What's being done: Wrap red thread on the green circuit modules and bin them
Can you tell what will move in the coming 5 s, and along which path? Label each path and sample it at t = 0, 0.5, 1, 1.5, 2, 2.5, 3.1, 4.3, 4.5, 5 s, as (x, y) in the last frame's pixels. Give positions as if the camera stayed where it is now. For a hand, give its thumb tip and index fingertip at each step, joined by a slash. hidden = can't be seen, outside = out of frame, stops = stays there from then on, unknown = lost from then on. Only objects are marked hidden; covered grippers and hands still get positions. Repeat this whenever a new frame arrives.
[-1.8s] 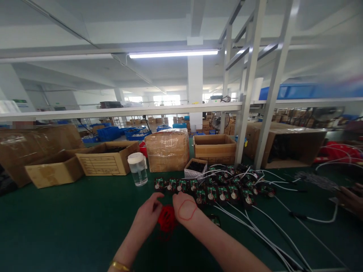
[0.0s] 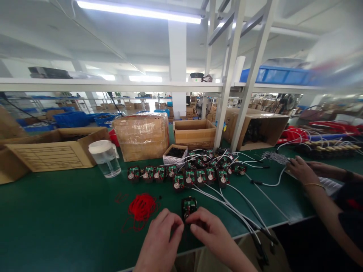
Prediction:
red thread loop: (185, 224) (189, 217) (189, 210) (188, 209) (188, 207) hidden hidden hidden hidden hidden
left hand: (179, 224)/(182, 232) (181, 213)/(183, 220) (180, 205)/(183, 211) (178, 205)/(182, 211) (179, 200)/(183, 205) (183, 198)/(185, 202) (183, 198)/(186, 200) (182, 199)/(185, 197) (182, 199)/(184, 198) (182, 204)/(184, 200)
right hand: (190, 228)/(187, 225) (196, 218)/(197, 221) (197, 205)/(198, 208) (195, 208)/(196, 212) (195, 204)/(196, 208) (196, 202)/(194, 205) (197, 201)/(195, 203) (196, 198)/(194, 198) (195, 200)/(193, 200) (196, 204)/(193, 200)

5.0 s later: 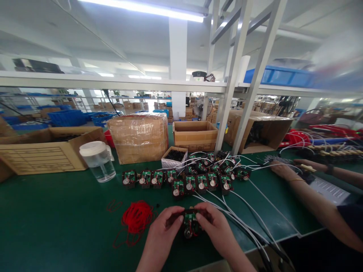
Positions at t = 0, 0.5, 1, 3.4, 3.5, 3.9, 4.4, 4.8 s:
small black plastic part: hidden hidden hidden (199, 213) (199, 221) (202, 224) (200, 229) (203, 226)
left hand: (183, 216)/(185, 211) (183, 234)/(184, 211) (185, 239)/(183, 212) unknown
right hand: (198, 216)/(194, 210) (202, 234)/(196, 215) (202, 238)/(195, 215) (201, 215)/(195, 204) (202, 223)/(195, 208) (205, 227)/(202, 222) (201, 233)/(200, 223) (199, 234)/(199, 223)

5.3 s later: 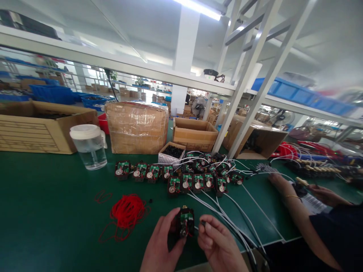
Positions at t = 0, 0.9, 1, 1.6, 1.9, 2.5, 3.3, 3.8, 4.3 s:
small black plastic part: (203, 224) (197, 227) (194, 225) hidden hidden hidden hidden hidden hidden
right hand: (207, 226)/(202, 220) (199, 228)/(198, 227) (197, 229)/(196, 230) (193, 227)/(191, 229) (193, 226)/(191, 228) (193, 226)/(191, 228) (193, 226)/(191, 229) (191, 225)/(190, 226) (192, 226)/(190, 229)

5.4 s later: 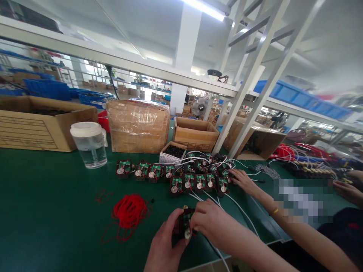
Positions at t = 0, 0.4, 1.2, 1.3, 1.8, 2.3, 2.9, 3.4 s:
right hand: (226, 185)/(223, 190) (196, 227)/(193, 230) (193, 228)/(192, 229) (193, 227)/(192, 228) (196, 226)/(194, 229) (195, 225)/(193, 228) (197, 229)/(189, 232) (195, 229)/(193, 231)

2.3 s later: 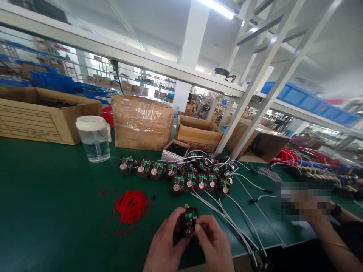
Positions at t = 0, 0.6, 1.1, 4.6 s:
right hand: (197, 224)/(195, 226) (199, 228)/(190, 230) (197, 228)/(195, 230) (266, 208)/(264, 211)

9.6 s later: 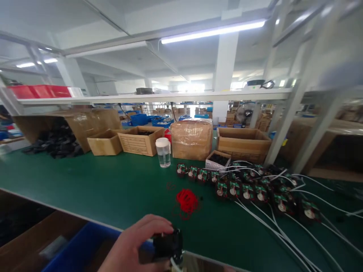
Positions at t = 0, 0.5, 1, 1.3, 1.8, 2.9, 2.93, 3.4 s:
green circuit module with white cable: (168, 245) (212, 206) (211, 220) (219, 214) (219, 211) (214, 210) stops
left hand: (167, 259)/(174, 238) (208, 216)/(220, 210) (203, 231)/(211, 206) (212, 221)/(218, 202) (222, 220)/(218, 200) (174, 206)/(175, 206) (173, 206)/(174, 207) (168, 207)/(172, 212)

